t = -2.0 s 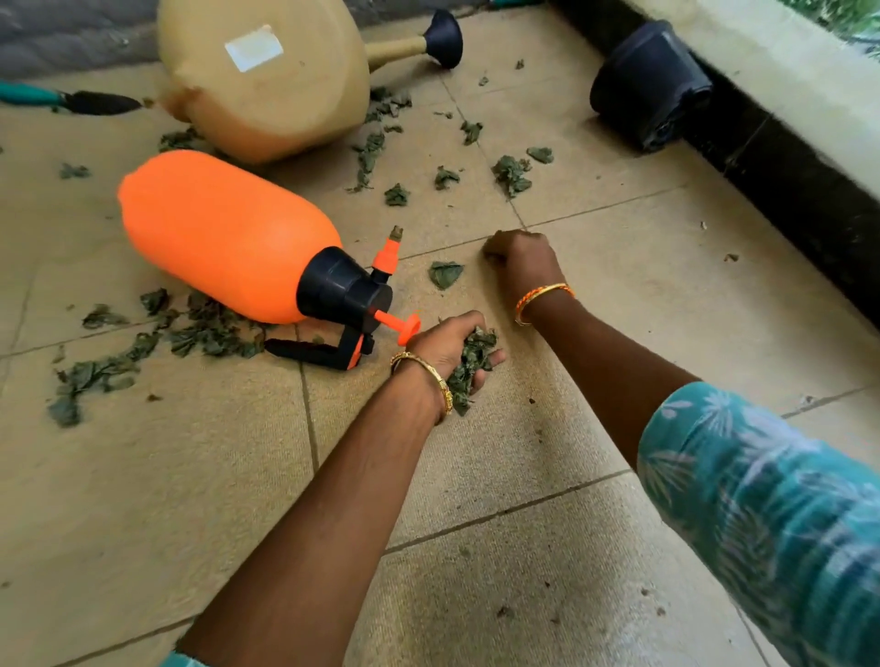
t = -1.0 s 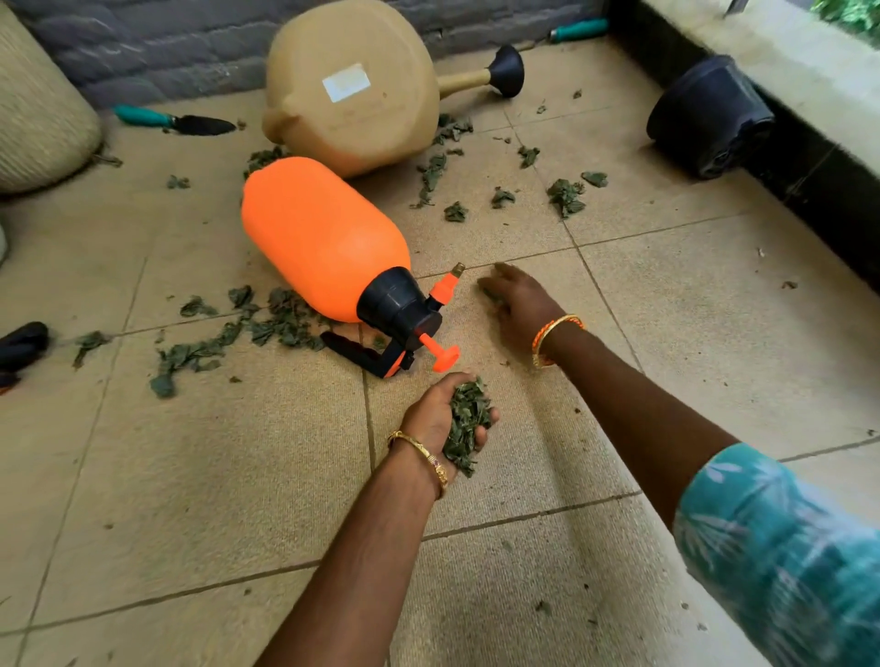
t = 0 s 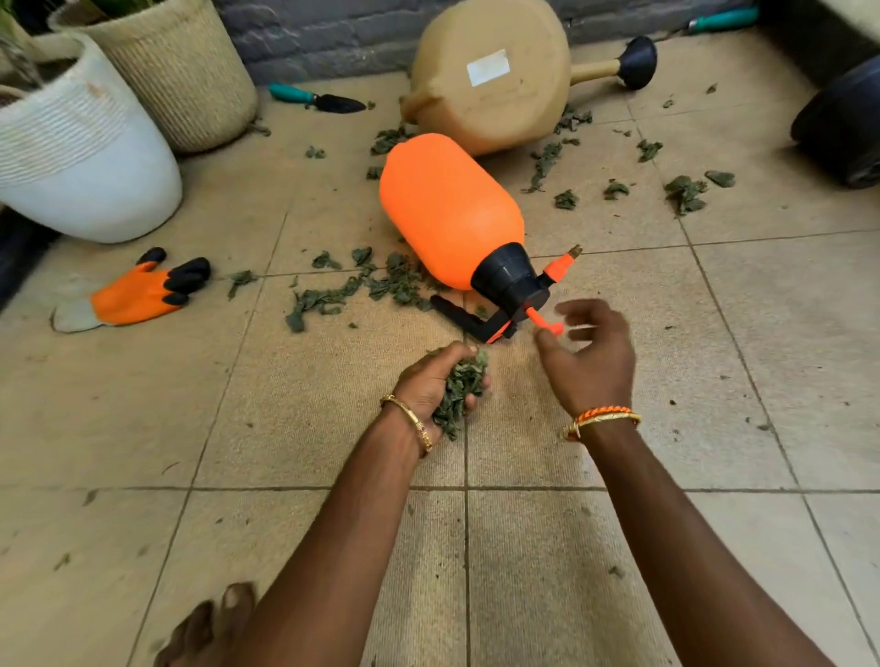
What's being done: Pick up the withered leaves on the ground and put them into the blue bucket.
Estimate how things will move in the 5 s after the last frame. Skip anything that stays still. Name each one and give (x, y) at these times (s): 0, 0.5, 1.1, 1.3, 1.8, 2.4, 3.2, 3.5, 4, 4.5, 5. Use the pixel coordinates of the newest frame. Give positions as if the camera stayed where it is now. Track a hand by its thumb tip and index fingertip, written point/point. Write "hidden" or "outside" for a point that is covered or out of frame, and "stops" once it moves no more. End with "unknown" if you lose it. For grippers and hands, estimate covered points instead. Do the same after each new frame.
orange pump spray bottle: (461, 224) (476, 218) (688, 239) (700, 229) (616, 231) stops
large bunch of withered leaves: (461, 389) (442, 384) (472, 304) (450, 242) (348, 231) (325, 295) (309, 326) (303, 332) (305, 333) (288, 325) (253, 328)
left hand: (479, 351)/(476, 359) (458, 347)/(453, 358) (494, 272)/(491, 289) (481, 212)/(475, 230) (378, 210)/(374, 219) (335, 266)/(340, 272) (325, 286)/(341, 300) (317, 309)/(319, 307) (323, 308)/(326, 305) (300, 287)/(316, 299) (271, 310)/(256, 303)
right hand: (530, 328)/(554, 309) (525, 273)/(551, 272) (704, 325)/(760, 352) (642, 297)/(682, 280) (454, 313)/(495, 294) (428, 302)/(428, 286) (327, 308)/(329, 261) (370, 290)/(398, 251) (397, 263)/(398, 257) (328, 285)/(320, 269) (357, 292)/(346, 283)

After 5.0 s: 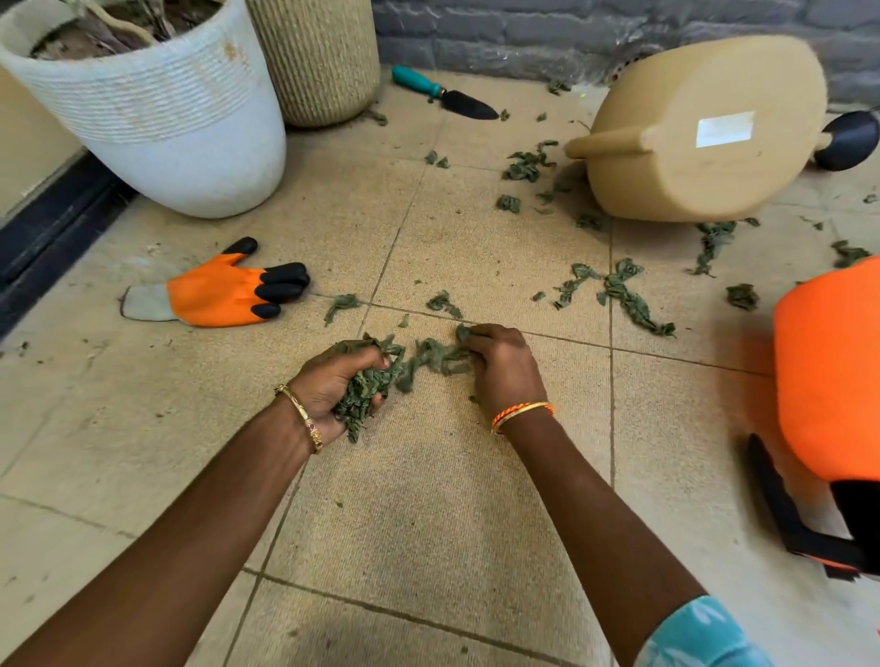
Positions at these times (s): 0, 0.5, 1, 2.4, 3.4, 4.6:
large bunch of withered leaves: (367, 388) (394, 394) (348, 400) (377, 427) (303, 457) (273, 481)
left hand: (390, 367)/(378, 360) (424, 360)/(434, 367) (368, 361)/(360, 371) (395, 367)/(397, 399) (314, 415)/(319, 416) (285, 439)/(305, 444)
right hand: (478, 353)/(465, 337) (451, 360)/(453, 345) (426, 339)/(431, 285) (463, 387)/(458, 370) (388, 511)/(374, 498) (325, 439)/(333, 416)

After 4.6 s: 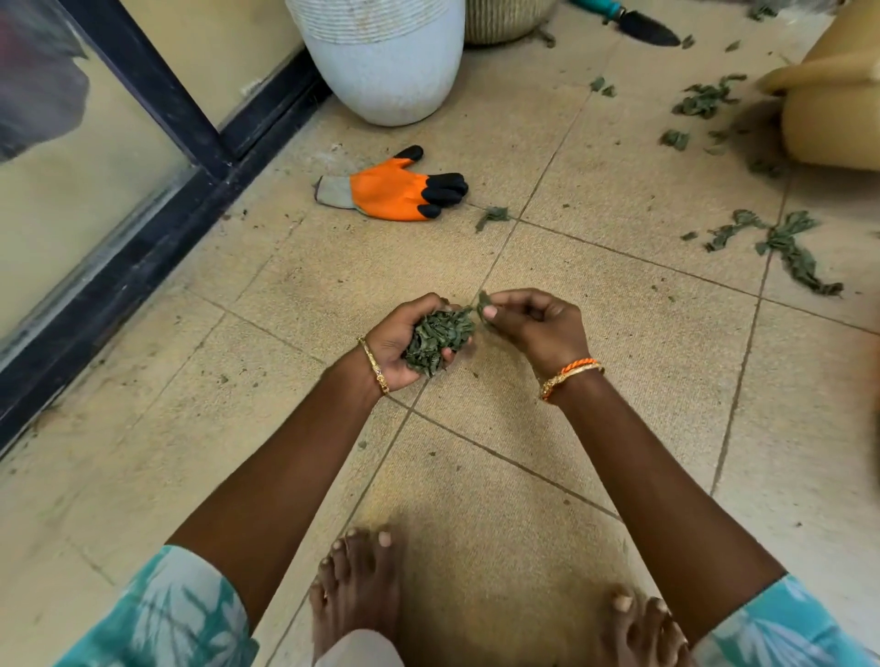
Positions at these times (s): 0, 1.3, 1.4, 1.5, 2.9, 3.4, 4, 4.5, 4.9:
large bunch of withered leaves: (437, 338) (439, 290) (465, 284) (485, 286) (572, 277) (560, 281) (553, 279) (518, 275) (712, 53)
small clump of withered leaves: (787, 248) (787, 248) (787, 248) (787, 248) (706, 229) (700, 247) (693, 311) (810, 236) hidden
left hand: (450, 309)/(466, 315) (460, 235)/(454, 256) (486, 229)/(486, 250) (515, 233)/(516, 251) (611, 243)/(601, 245) (600, 244)/(589, 248) (589, 243)/(583, 246) (565, 155)/(567, 152) unknown
right hand: (485, 314)/(493, 297) (503, 236)/(501, 225) (506, 241)/(513, 227) (520, 244)/(532, 227) (712, 238)/(697, 221) (668, 255)/(720, 223) (693, 327)/(687, 302) (844, 211)/(831, 172) unknown

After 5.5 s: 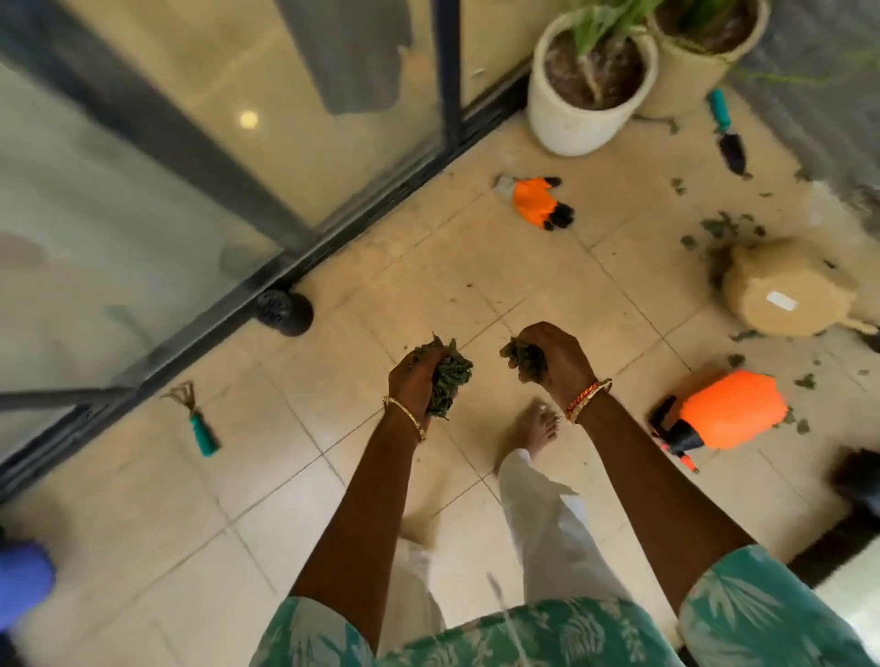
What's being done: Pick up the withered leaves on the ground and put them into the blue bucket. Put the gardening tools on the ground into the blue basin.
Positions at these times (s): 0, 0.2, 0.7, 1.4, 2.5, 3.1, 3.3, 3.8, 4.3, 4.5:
large bunch of withered leaves: (447, 375) (360, 425) (106, 618) outside outside outside outside outside hidden hidden
small clump of withered leaves: (524, 358) (404, 405) (39, 649) outside outside hidden hidden hidden hidden hidden
left hand: (433, 356)/(445, 363) (320, 422)/(329, 427) outside outside outside outside outside outside outside/(335, 656) outside/(447, 614)
right hand: (511, 345)/(507, 346) (385, 390)/(374, 395) (29, 622)/(20, 642) outside outside outside outside outside outside outside

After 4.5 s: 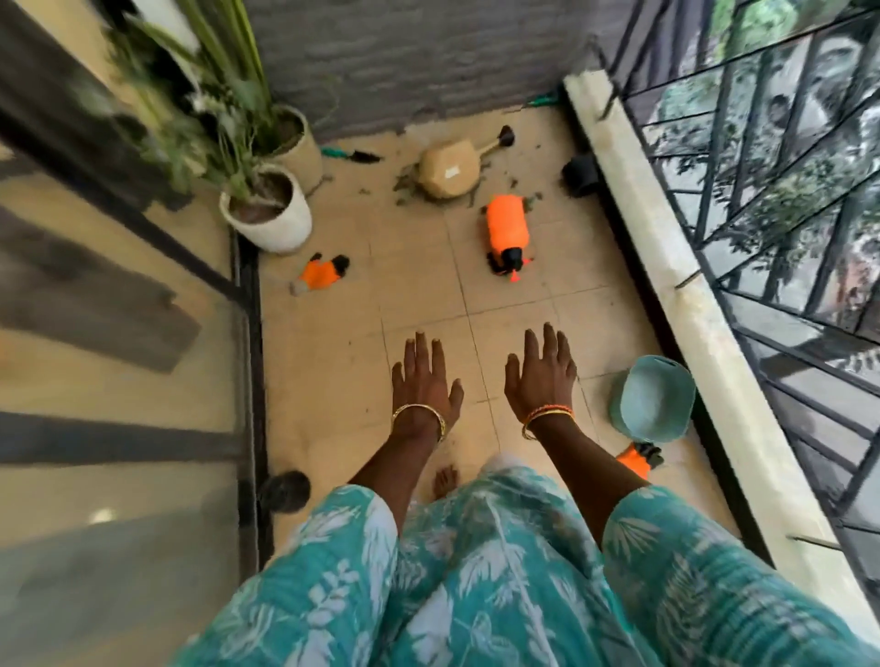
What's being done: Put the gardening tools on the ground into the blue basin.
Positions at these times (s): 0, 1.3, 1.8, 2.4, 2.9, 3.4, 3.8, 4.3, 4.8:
orange pump spray bottle: (507, 230) (507, 230) (507, 225) (562, 227) (573, 232) stops
handful of withered leaves: hidden (527, 200) (527, 200) (527, 200) (527, 200) (523, 200) (518, 219) (498, 217) hidden
left hand: (456, 377)/(432, 336) (444, 113)/(442, 102) (497, 210)/(491, 219) (553, 214)/(553, 224) (531, 212)/(536, 211) (508, 191)/(512, 190) (508, 198)/(510, 199) (507, 201)/(511, 213) (481, 194)/(480, 199)
right hand: (514, 358)/(531, 331) (495, 135)/(515, 129) (503, 206)/(525, 215) unknown

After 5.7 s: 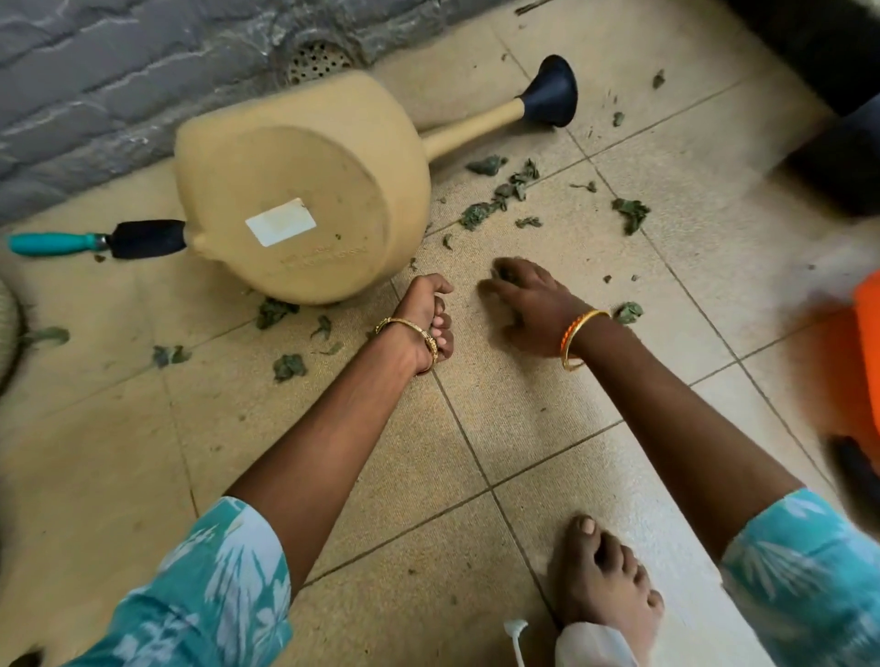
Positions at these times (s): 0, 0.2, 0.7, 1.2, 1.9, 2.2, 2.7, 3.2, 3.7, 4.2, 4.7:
handful of withered leaves: hidden (457, 322) (488, 348) (448, 342) (502, 372) (509, 356) (525, 347) (526, 307) (508, 293) (540, 243) (526, 212)
left hand: (457, 294)/(439, 307) (471, 307)/(464, 319) (490, 305)/(505, 329) (462, 318)/(444, 330) (525, 312)/(525, 353) (534, 311)/(511, 332) (537, 311)/(563, 335) (536, 272)/(531, 292) (525, 260)/(518, 271) (542, 205)/(549, 222) (532, 171)/(536, 190)
right hand: (506, 325)/(487, 280) (521, 344)/(513, 326) (504, 348)/(494, 310) (495, 374)/(496, 353) (522, 353)/(516, 345) (603, 340)/(607, 309) (572, 323)/(611, 276) (622, 248)/(626, 203) (609, 236)/(598, 227) (623, 183)/(604, 169) (617, 100)/(635, 69)

